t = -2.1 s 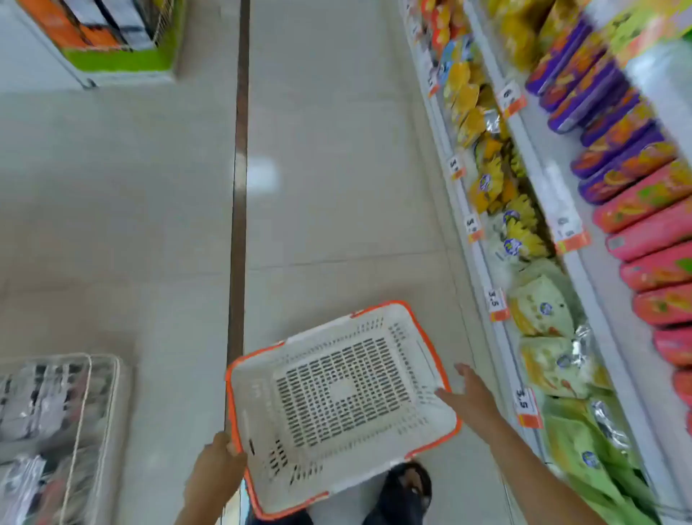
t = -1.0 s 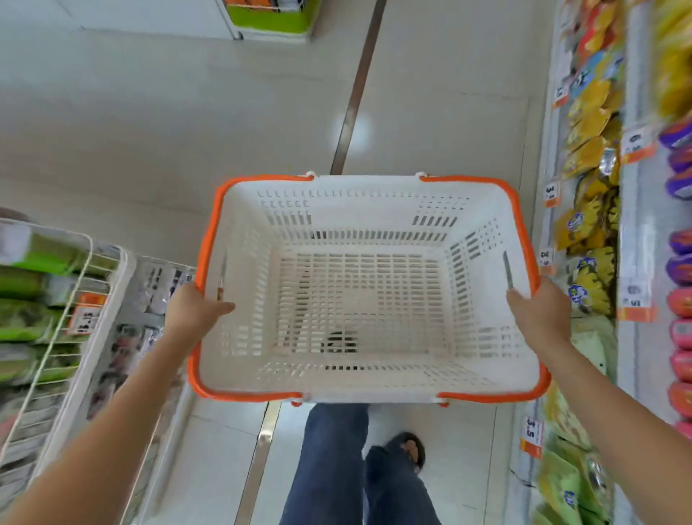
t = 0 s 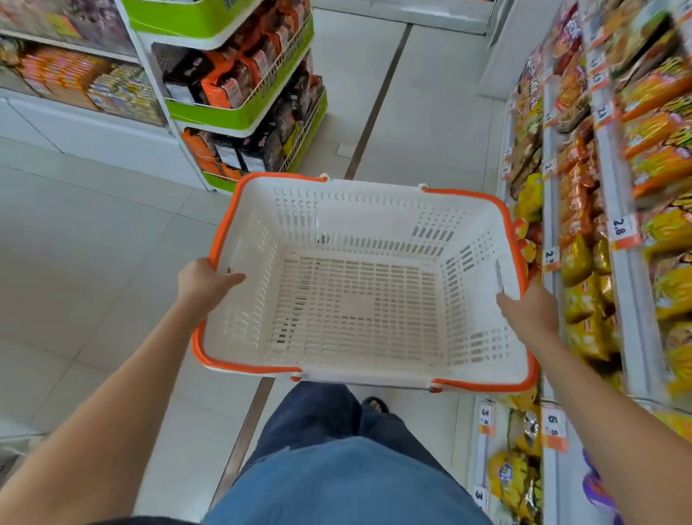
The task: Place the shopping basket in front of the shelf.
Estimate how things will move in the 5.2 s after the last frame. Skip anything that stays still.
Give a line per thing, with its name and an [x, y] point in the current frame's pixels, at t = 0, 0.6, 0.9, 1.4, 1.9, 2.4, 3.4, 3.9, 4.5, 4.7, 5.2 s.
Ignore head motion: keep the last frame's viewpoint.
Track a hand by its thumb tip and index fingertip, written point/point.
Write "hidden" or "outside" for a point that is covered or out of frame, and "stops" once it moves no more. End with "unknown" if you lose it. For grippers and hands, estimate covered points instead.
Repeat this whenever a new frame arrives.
white basket with orange handles: [359, 290] [400, 126] [414, 65] [417, 3] outside outside outside outside outside outside outside
left hand: [245, 275]/[226, 280] [321, 114]/[309, 116] [347, 55]/[338, 50] outside outside outside outside outside outside outside outside
right hand: [498, 295]/[508, 300] [497, 129]/[505, 132] [494, 70]/[501, 76] [481, 4]/[485, 9] outside outside outside outside outside outside outside

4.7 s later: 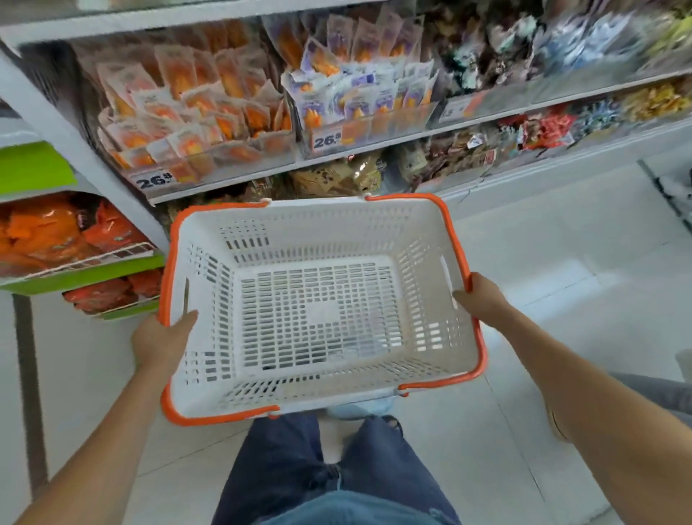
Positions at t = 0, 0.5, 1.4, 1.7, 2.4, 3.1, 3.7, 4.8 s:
white basket with orange handles: [321, 307] [295, 299] [313, 304] [309, 304] [313, 309] [294, 315] [291, 312] [262, 339]
left hand: [195, 312]/[187, 323] [182, 339]/[181, 336] [249, 331]/[248, 328] [245, 327]/[244, 325] [240, 325]/[235, 322] [216, 341]/[214, 340] [213, 342]/[208, 339] [164, 374]/[163, 371]
right hand: [459, 292]/[462, 289] [405, 267]/[409, 264] [376, 282]/[379, 281] [369, 278]/[372, 280] [370, 281]/[371, 277] [346, 281]/[350, 279] [346, 279]/[351, 280] [312, 292]/[314, 295]

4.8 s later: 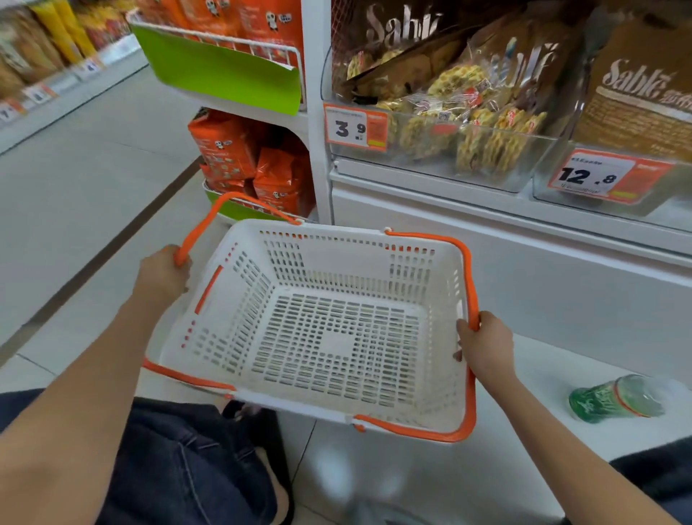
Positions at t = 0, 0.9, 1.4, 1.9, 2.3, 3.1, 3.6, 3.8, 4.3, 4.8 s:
white basket with orange handles: [330, 330] [317, 327] [334, 323] [445, 352] [623, 399] outside outside outside outside [675, 421]
left hand: [182, 265]/[185, 263] [167, 288]/[143, 267] [158, 247]/[132, 254] [197, 202]/[179, 222] [343, 226]/[327, 236] [459, 262]/[457, 264] [501, 286]/[482, 285] [536, 311]/[530, 321] [505, 341]/[499, 345] [460, 352]/[449, 364]
right hand: [464, 321]/[463, 330] [468, 307]/[477, 317] [502, 289]/[507, 303] [681, 285]/[667, 288] outside outside outside outside outside outside

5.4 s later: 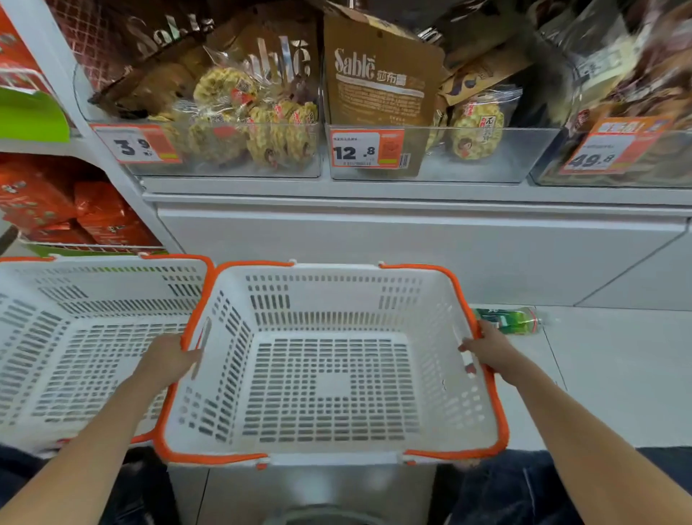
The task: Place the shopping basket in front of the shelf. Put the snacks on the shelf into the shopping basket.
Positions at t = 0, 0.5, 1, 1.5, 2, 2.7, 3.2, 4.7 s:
white basket with orange handles: [333, 366] [389, 348] [433, 353] [447, 355] [459, 354] [482, 346] [444, 317] [444, 317]
white basket with orange handles: [92, 352] [92, 352] [92, 352] [209, 339] [197, 347] [225, 334] stops
bunch of clear-wrapped yellow crackers: [249, 122] [249, 122] [249, 122] [249, 122] [249, 122] [249, 122] [249, 122] [206, 79]
left hand: [203, 350]/[193, 364] [267, 333]/[257, 325] [310, 333]/[267, 292] [335, 344]/[323, 333] [332, 355]/[327, 319] [341, 347]/[337, 308] [103, 125]/[106, 91] [214, 89]/[204, 72]
right hand: [467, 340]/[467, 333] [520, 332]/[520, 327] [576, 343]/[574, 331] [564, 335]/[585, 315] [327, 334]/[341, 322] [348, 326]/[359, 308] [218, 90]/[193, 31] [228, 96]/[228, 67]

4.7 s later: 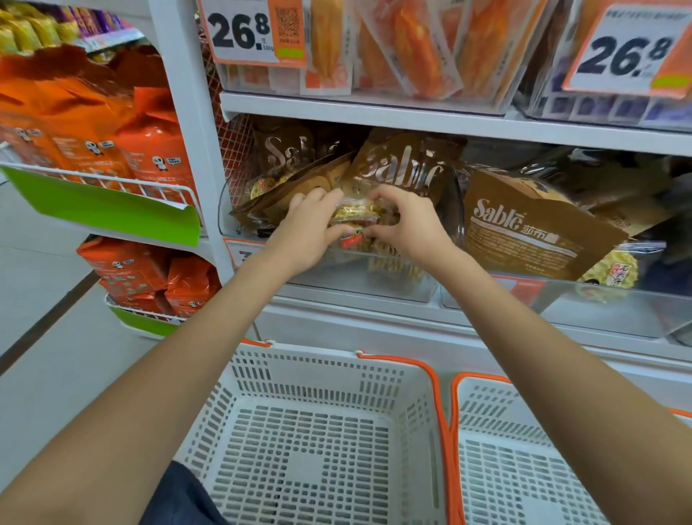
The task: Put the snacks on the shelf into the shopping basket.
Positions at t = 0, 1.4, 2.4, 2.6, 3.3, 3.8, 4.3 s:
bunch of clear-wrapped yellow crackers: [357, 222] [333, 477] stops
bunch of brown Sablé pouches: [287, 193] [287, 193] [340, 196] [350, 177] [303, 302] [271, 443] [275, 476]
handful of clear-wrapped yellow crackers: [265, 186] [265, 186] [265, 186] [265, 186] [265, 186] [265, 186] [305, 232]
left hand: [353, 223]/[342, 202] [341, 417]/[327, 380] [316, 170]/[311, 176] [332, 145]/[322, 152] [244, 273]/[246, 282] [246, 408]/[255, 414] [276, 206]/[266, 179]
right hand: [363, 228]/[367, 201] [358, 403]/[357, 371] [398, 179]/[389, 169] [399, 179]/[393, 155] [275, 316]/[238, 283] [258, 443]/[253, 439] [305, 197]/[321, 178]

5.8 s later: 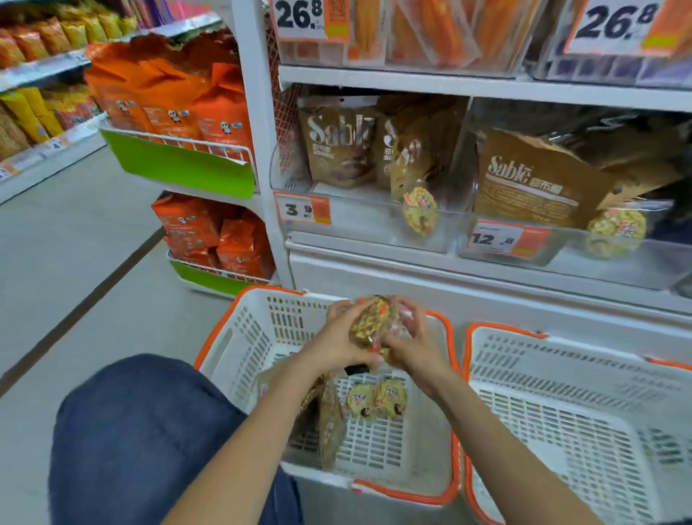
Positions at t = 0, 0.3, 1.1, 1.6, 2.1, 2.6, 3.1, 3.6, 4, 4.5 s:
handful of clear-wrapped yellow crackers: [376, 323] [369, 386] [358, 393] stops
single clear-wrapped yellow cracker: [419, 210] [419, 210] [413, 202] [397, 305] [391, 383] stops
brown Sablé pouch: [413, 160] [413, 160] [413, 160] [413, 160] [413, 160] [398, 157] [383, 178] [378, 270] [388, 425] hidden
left hand: [384, 359]/[375, 298] [375, 406]/[365, 356] [402, 194]/[394, 189] [386, 295]/[379, 291] [384, 166]/[378, 156] [398, 120]/[390, 113] [370, 173]/[361, 170] [366, 229]/[351, 234] [345, 246]/[348, 239] [329, 132]/[321, 99]
right hand: [377, 337]/[388, 301] [372, 396]/[384, 352] [392, 204]/[417, 179] [391, 292]/[405, 261] [412, 164]/[397, 147] [417, 135]/[409, 95] [407, 162]/[406, 161] [417, 228]/[412, 227] [405, 242]/[395, 239] [375, 127]/[382, 87]

